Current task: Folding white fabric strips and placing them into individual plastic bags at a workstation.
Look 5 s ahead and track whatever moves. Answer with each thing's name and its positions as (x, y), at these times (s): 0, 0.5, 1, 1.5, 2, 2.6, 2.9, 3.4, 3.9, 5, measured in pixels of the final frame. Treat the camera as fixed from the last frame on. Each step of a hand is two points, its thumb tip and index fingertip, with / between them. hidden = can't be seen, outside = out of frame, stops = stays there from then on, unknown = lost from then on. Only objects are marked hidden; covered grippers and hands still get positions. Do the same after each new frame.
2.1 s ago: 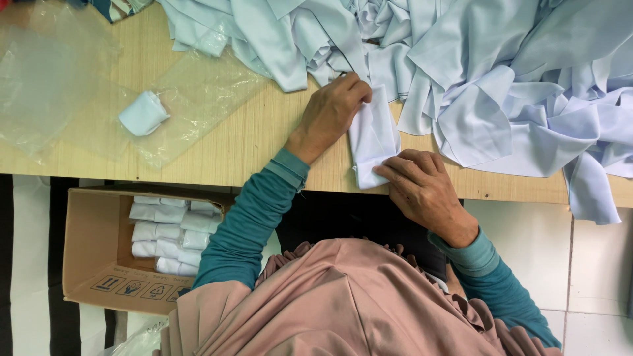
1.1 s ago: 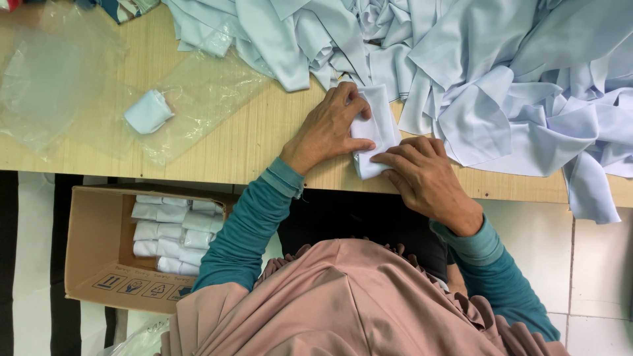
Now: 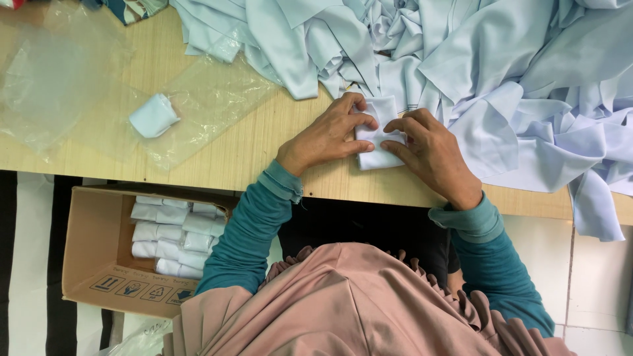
white fabric roll: (379, 136) (377, 136) (379, 138) (378, 133) (376, 129) (378, 122) (378, 120) (385, 113) (366, 86) (362, 76)
left hand: (375, 149)/(373, 129) (372, 146)/(371, 131) (363, 128)/(369, 129) (373, 140)/(372, 118) (373, 152)/(371, 106) (373, 122)/(372, 99) (368, 112)/(372, 93) (367, 122)/(379, 96) (369, 99)/(372, 81) (373, 85)/(363, 59)
right hand: (386, 145)/(388, 130) (389, 164)/(381, 145) (383, 148)/(388, 134) (384, 130)/(388, 120) (384, 121)/(388, 116) (386, 106)/(392, 104) (383, 99)/(390, 101) (395, 83)/(401, 111) (375, 110)/(379, 56) (395, 72)/(395, 56)

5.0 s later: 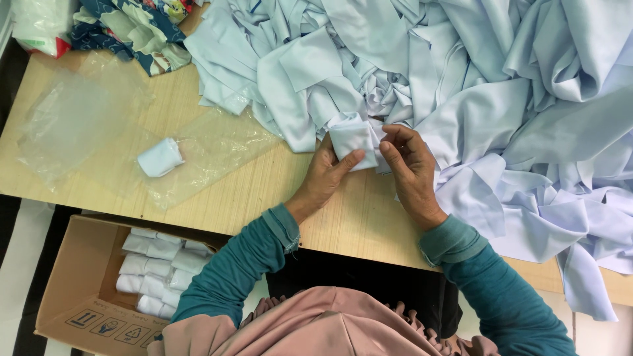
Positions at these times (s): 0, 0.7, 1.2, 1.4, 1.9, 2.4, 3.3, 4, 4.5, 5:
white fabric roll: (354, 143) (351, 139) (356, 143) (361, 150) (358, 162) (368, 173) (378, 165) (373, 166) (367, 162) (362, 163)
left hand: (364, 152)/(356, 128) (364, 156)/(355, 128) (371, 163)/(367, 138) (374, 167)/(371, 143) (370, 177)/(372, 154) (368, 185)/(372, 138) (355, 185)/(373, 142) (361, 184)/(371, 140) (359, 183)/(368, 140) (359, 184)/(359, 143)
right hand: (384, 143)/(384, 128) (372, 153)/(370, 137) (365, 157)/(365, 143) (373, 150)/(368, 143) (370, 156)/(376, 126) (374, 162)/(368, 148) (393, 147)/(380, 146) (385, 154)/(376, 150) (374, 153)/(372, 141) (367, 172)/(367, 145)

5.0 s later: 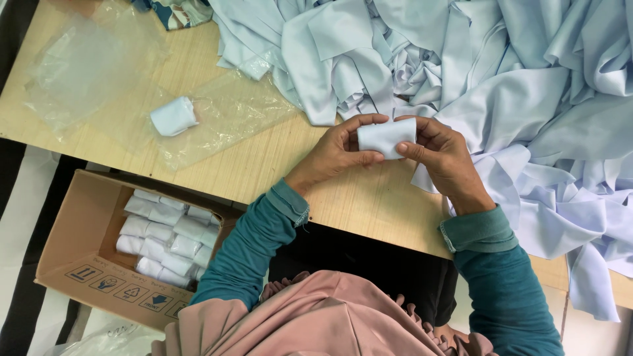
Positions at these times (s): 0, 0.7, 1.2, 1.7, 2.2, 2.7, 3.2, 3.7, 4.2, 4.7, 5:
white fabric roll: (387, 138) (368, 145) (365, 154) (367, 153) (372, 143) (360, 151) (316, 163) (280, 169) (289, 172) (278, 187) (273, 189)
clear plastic bag: (224, 118) (224, 118) (224, 118) (238, 143) (252, 157) (253, 166) (224, 174) (256, 175) (269, 177) (283, 175) (282, 176)
white fabric roll: (173, 117) (173, 117) (173, 117) (195, 126) (205, 141) (208, 150) (191, 157) (192, 170) (198, 178) (236, 158) (236, 161)
left hand: (381, 159)/(385, 117) (357, 150)/(361, 121) (302, 119)/(298, 99) (306, 168)/(303, 159) (311, 172)/(309, 170) (315, 180)/(312, 178) (311, 181)/(307, 179) (324, 193)/(322, 188) (306, 194)/(319, 185) (225, 187)/(238, 167) (232, 182)/(238, 163)
right hand: (393, 147)/(395, 120) (395, 152)/(380, 146) (380, 151)/(375, 130) (386, 145)/(379, 127) (392, 138)/(389, 120) (382, 146)/(381, 133) (323, 156)/(323, 147) (302, 162)/(297, 149) (312, 159)/(309, 149) (285, 177)/(284, 166) (279, 185)/(279, 168)

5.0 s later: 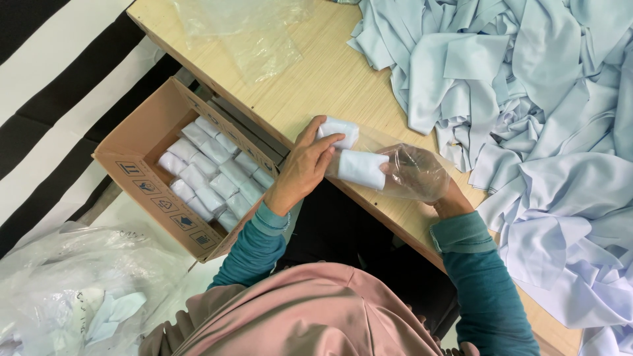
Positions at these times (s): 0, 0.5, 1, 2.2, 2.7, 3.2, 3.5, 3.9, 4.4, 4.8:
white fabric roll: (362, 169) (359, 167) (343, 157) (319, 125) (292, 93) (292, 101) stops
clear plastic bag: (378, 161) (376, 163) (370, 162) (360, 143) (337, 113) (331, 113) stops
white fabric roll: (338, 133) (343, 134) (336, 124) (334, 102) (304, 72) stops
wide white fabric strip: (427, 79) (427, 79) (427, 79) (427, 79) (427, 79) (429, 74) (446, 112) (440, 182) (411, 170) (441, 180)
left hand: (332, 148)/(345, 134) (352, 168)/(352, 140) (368, 180)/(368, 142) (372, 172)/(369, 135) (351, 129)/(355, 99) (420, 116)/(426, 99) (447, 161)/(446, 156) (421, 180)/(434, 183) (362, 151)/(369, 156) (363, 147)/(371, 149)
right hand: (375, 167)/(375, 154) (381, 167)/(381, 153) (364, 171)/(353, 159) (385, 162)/(377, 131) (482, 165)/(483, 136) (491, 161)/(493, 139) (480, 166)/(499, 139) (502, 162)/(502, 161) (439, 178)/(460, 150) (586, 173)/(575, 173)

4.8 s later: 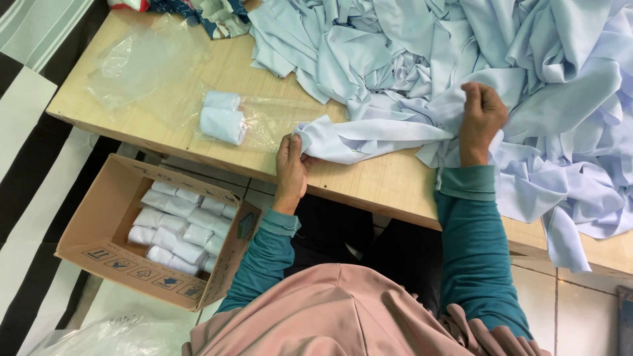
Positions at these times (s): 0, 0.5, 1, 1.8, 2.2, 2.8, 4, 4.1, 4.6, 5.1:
wide white fabric strip: (371, 137) (357, 142) (391, 138) (387, 155) (392, 151) (404, 141) (404, 151) (404, 148) (402, 153) (407, 151)
left hand: (293, 136)/(302, 136) (300, 145)/(305, 131) (324, 143)/(324, 147) (317, 144)/(319, 150) (319, 135)/(320, 135) (356, 147)/(365, 132) (298, 175)/(322, 173) (307, 171)/(325, 167) (376, 167)/(370, 139) (340, 180)/(340, 166)
right hand: (471, 81)/(464, 85) (401, 133)/(401, 127) (445, 116)/(454, 129) (434, 116)/(432, 111) (446, 132)/(442, 115) (430, 158)/(433, 140) (477, 212)/(463, 211) (478, 198)/(469, 191) (396, 178)/(411, 147) (455, 179)/(472, 153)

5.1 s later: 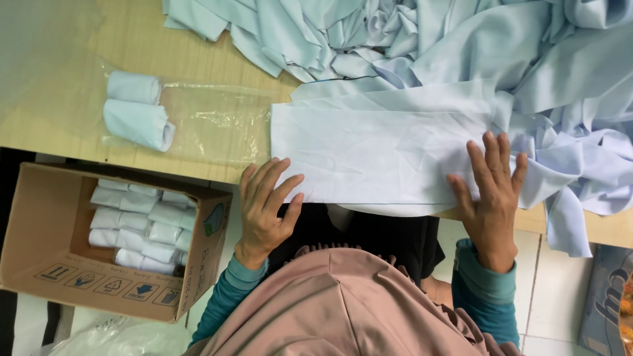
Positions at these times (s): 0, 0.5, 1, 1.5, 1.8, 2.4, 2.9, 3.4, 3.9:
wide white fabric strip: (388, 151) (383, 153) (381, 158) (382, 142) (380, 143) (381, 139) (381, 141) (380, 144) (381, 158)
left hand: (305, 193)/(303, 176) (288, 192)/(296, 190) (281, 202)/(289, 196) (283, 185)/(281, 179) (281, 174)/(274, 164) (276, 172)/(277, 167) (280, 122)/(278, 108) (276, 136)/(281, 119) (265, 147)/(282, 141)
right hand: (448, 175)/(472, 142) (417, 209)/(414, 186) (444, 203)/(434, 199) (458, 175)/(460, 177) (453, 161)/(464, 163) (484, 141)/(499, 139) (462, 117)/(465, 78) (474, 118)/(472, 105) (490, 146)/(479, 140)

